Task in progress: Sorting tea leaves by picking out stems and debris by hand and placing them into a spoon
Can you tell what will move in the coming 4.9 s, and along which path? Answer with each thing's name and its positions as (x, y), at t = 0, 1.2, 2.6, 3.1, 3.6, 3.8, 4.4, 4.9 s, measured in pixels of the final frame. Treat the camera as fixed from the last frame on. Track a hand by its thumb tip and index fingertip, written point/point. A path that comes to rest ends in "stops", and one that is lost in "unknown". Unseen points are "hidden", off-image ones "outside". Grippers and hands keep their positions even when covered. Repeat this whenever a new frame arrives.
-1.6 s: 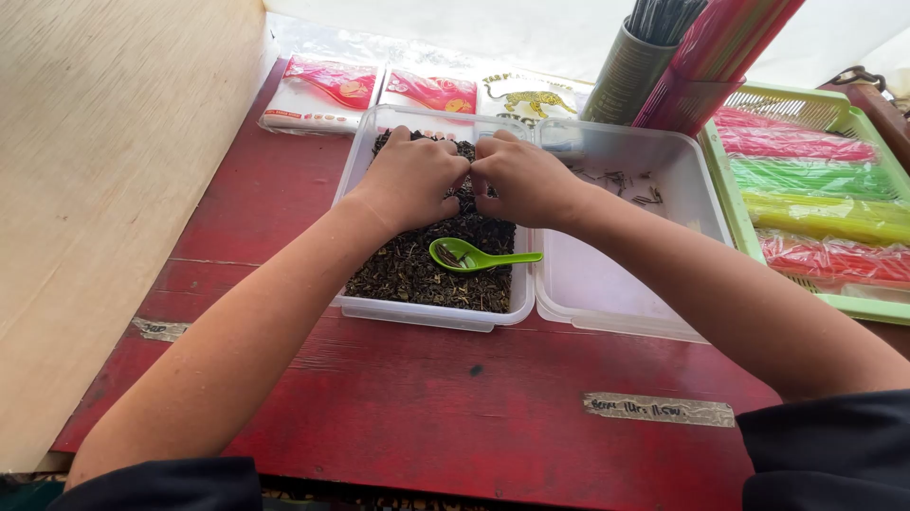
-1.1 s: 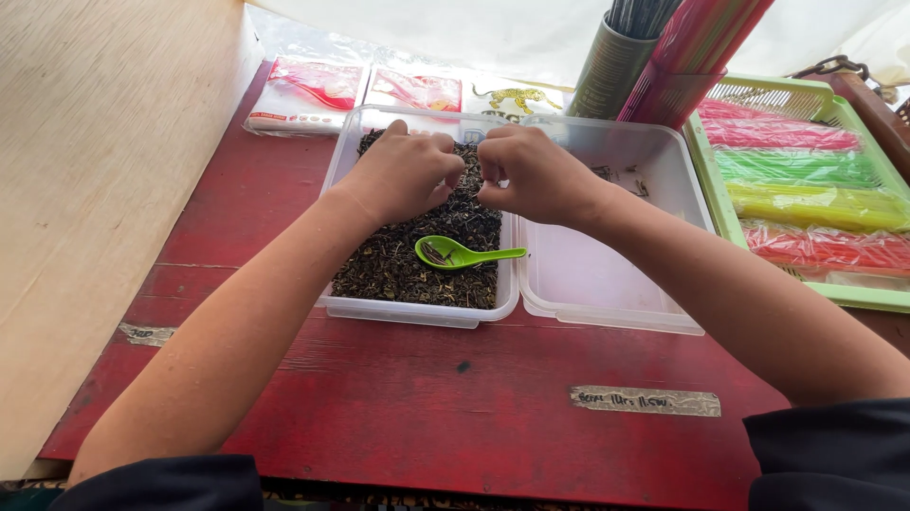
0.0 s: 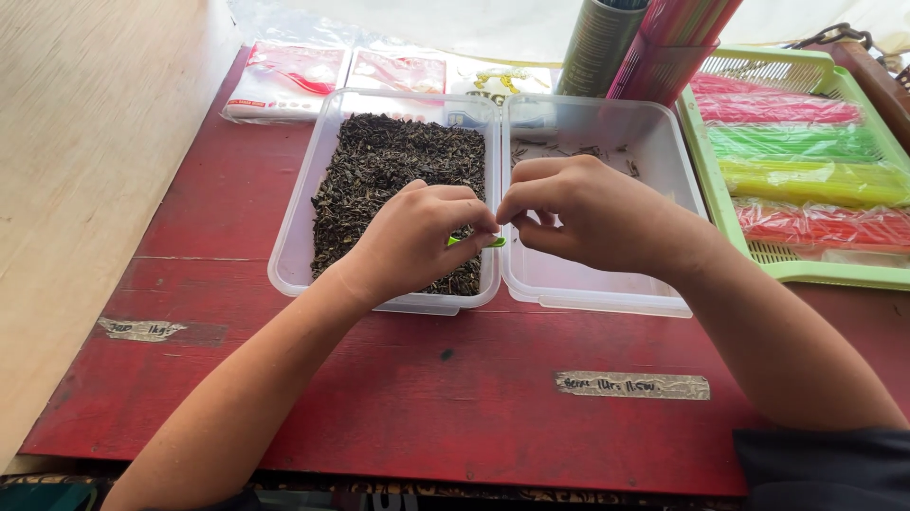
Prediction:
green plastic spoon: (466, 241) (461, 241) (478, 222) (478, 222) (478, 221) (478, 220) (479, 225) (476, 234)
left hand: (490, 238)/(484, 235) (466, 250)/(467, 241) (457, 236)/(452, 223) (457, 234)/(452, 223) (457, 234)/(451, 221) (456, 233)/(451, 222) (460, 236)/(462, 233) (466, 249)/(460, 237)
right hand: (519, 222)/(518, 227) (500, 237)/(497, 238) (471, 262)/(474, 264) (476, 260)/(476, 263) (500, 265)/(469, 267) (499, 279)/(497, 276) (493, 254)/(490, 248) (493, 212)/(486, 211)

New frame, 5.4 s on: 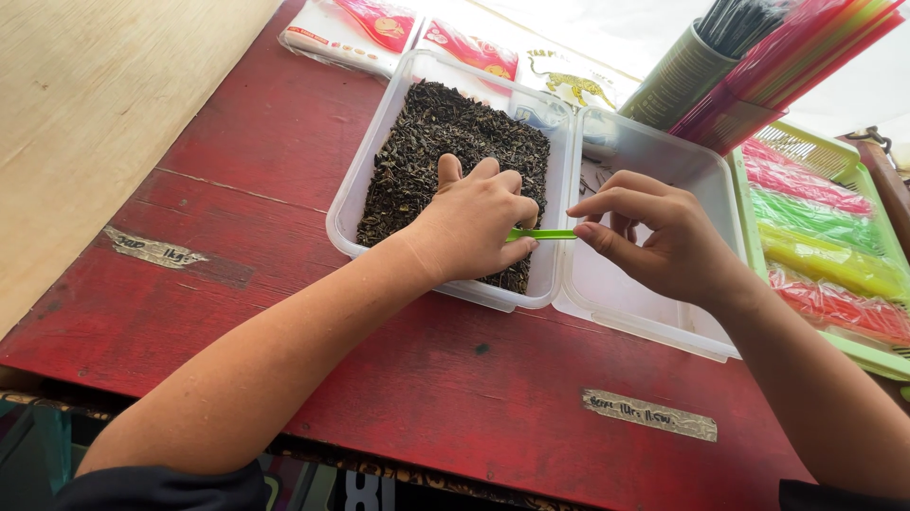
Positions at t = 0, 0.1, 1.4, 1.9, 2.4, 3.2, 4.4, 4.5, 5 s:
green plastic spoon: (525, 234) (526, 234) (497, 229) stops
left hand: (530, 244)/(520, 236) (531, 240)/(523, 229) (557, 372)/(605, 342) (547, 391)/(601, 346) (556, 383)/(605, 355) (586, 388)/(623, 382) (439, 165)/(420, 164) stops

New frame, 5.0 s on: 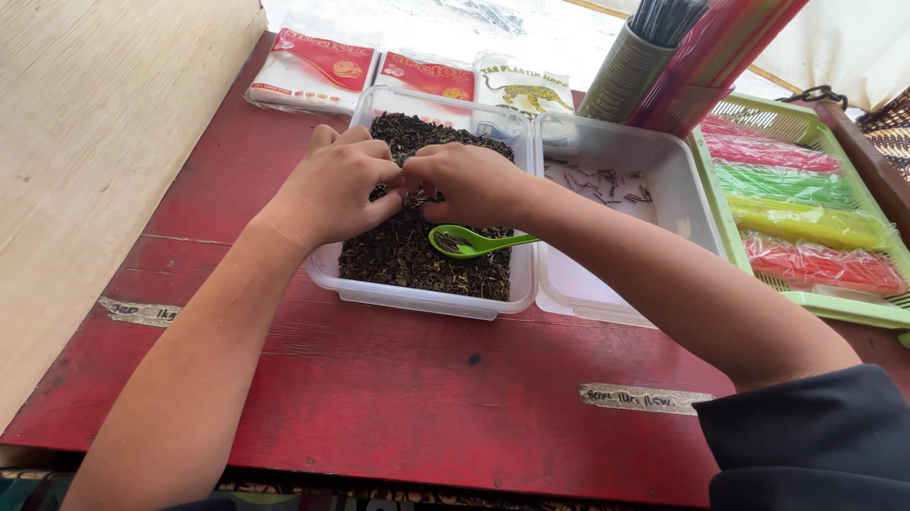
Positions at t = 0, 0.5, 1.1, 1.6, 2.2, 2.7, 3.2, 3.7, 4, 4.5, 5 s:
left hand: (406, 194)/(387, 197) (407, 184)/(388, 188) (414, 184)/(404, 190) (499, 249)/(501, 233) (454, 214)/(450, 211) (400, 220)/(392, 223) (391, 224)/(385, 222) (474, 232)/(465, 228) (491, 229)/(482, 227) (414, 216)/(411, 212) (392, 200)/(386, 200)
right hand: (427, 205)/(422, 195) (427, 184)/(425, 181) (514, 222)/(508, 216) (549, 229)/(549, 225) (549, 226)/(549, 226) (529, 238)/(531, 238) (519, 235)/(525, 236) (494, 225)/(499, 223) (504, 231)/(512, 229) (545, 226)/(560, 227) (539, 226)/(556, 227)

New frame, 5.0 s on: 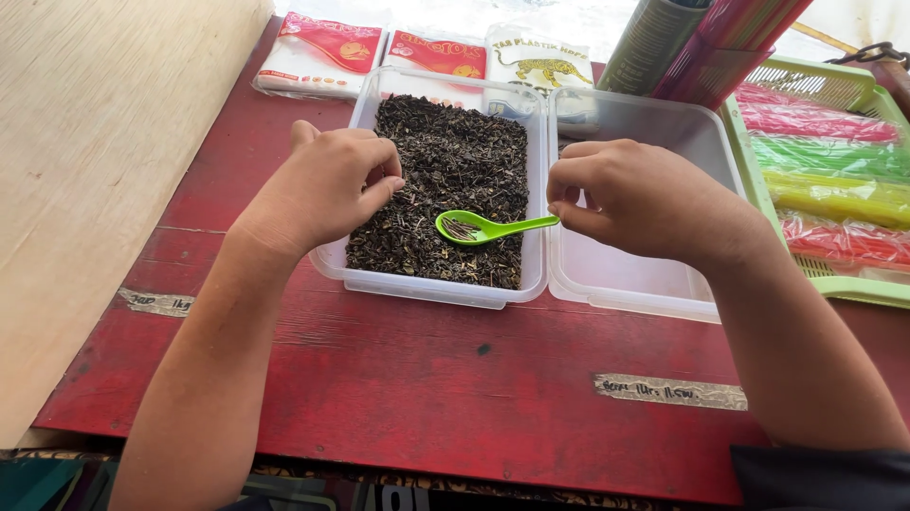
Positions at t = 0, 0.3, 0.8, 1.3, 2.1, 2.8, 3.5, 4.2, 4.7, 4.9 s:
thin dark tea stem: hidden hidden (413, 200) (441, 198) (512, 193) (532, 192) hidden hidden hidden hidden
left hand: (396, 184)/(390, 185) (392, 196)/(389, 193) (403, 208)/(406, 202) (420, 193)/(417, 186) (504, 194)/(505, 196) (489, 181)/(486, 150) (465, 172)/(466, 150) (429, 147)/(427, 131) (418, 165)/(417, 166) (420, 162)/(415, 164)
right hand: (547, 208)/(566, 208) (543, 208)/(566, 208) (539, 214)/(564, 213) (532, 214)/(553, 210) (515, 195)/(517, 197) (542, 197)/(548, 202) (577, 221)/(583, 231) (570, 211)/(599, 225) (561, 193)/(566, 200) (535, 169)/(538, 176)

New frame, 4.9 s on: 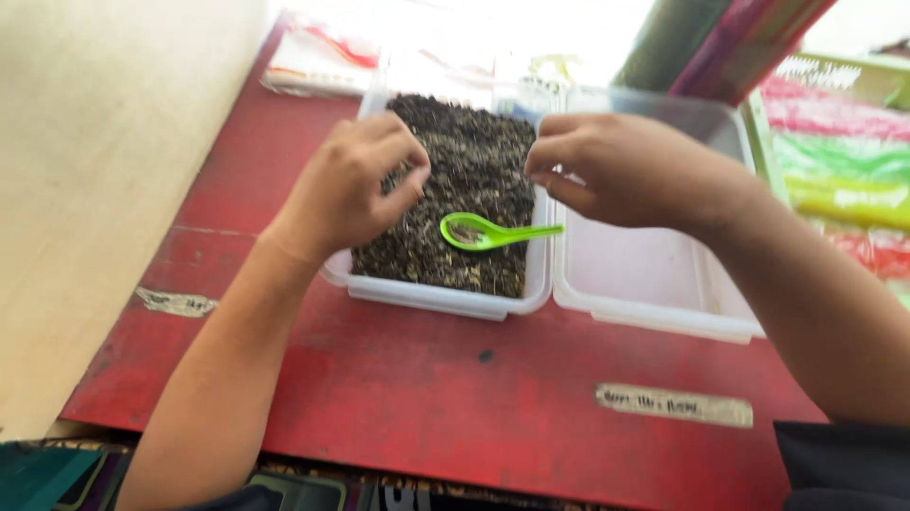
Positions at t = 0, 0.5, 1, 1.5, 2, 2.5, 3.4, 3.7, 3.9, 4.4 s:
left hand: (422, 168)/(418, 170) (427, 159)/(431, 146) (439, 157)/(425, 147) (431, 163)/(423, 158) (429, 162)/(420, 157) (430, 167)/(429, 155) (434, 160)/(437, 144) (434, 167)/(417, 173) (432, 169)/(409, 180) (432, 173)/(405, 185)
right hand: (539, 178)/(542, 183) (496, 143)/(449, 140) (494, 149)/(484, 156) (493, 156)/(472, 162) (496, 158)/(485, 157) (489, 164)/(469, 164) (492, 136)/(459, 110) (488, 124)/(453, 93) (487, 124)/(451, 95) (488, 125)/(457, 108)

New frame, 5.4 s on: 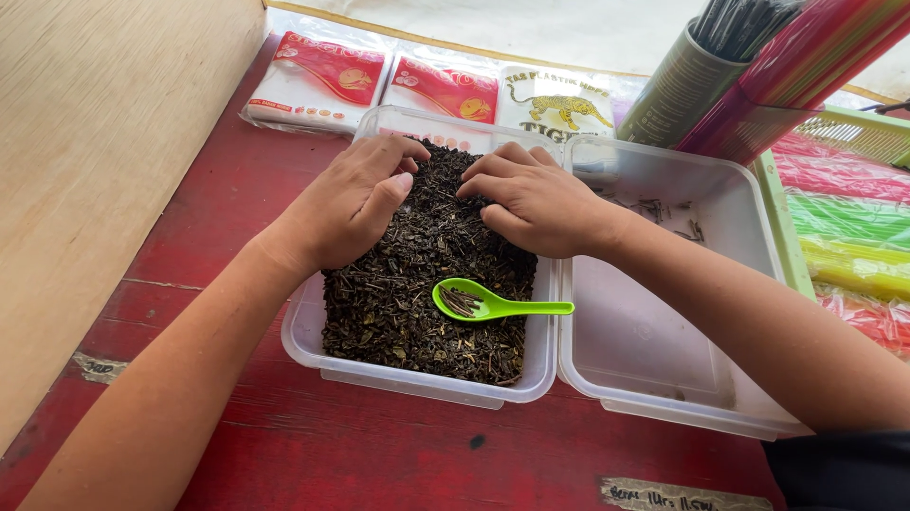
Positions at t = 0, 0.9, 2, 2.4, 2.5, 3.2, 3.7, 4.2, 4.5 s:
left hand: (409, 177)/(423, 163) (424, 205)/(398, 227) (438, 245)/(427, 228) (440, 242)/(441, 228) (439, 242)/(436, 233) (431, 248)/(421, 253) (431, 246)/(418, 261) (417, 208)/(434, 208) (405, 188)/(441, 160)
right hand: (485, 210)/(468, 202) (509, 154)/(491, 155) (489, 188)/(479, 216) (481, 205)/(464, 220) (479, 209)/(466, 224) (469, 226)/(496, 237) (468, 230)/(500, 239) (467, 227)/(492, 233) (474, 200)/(476, 208)

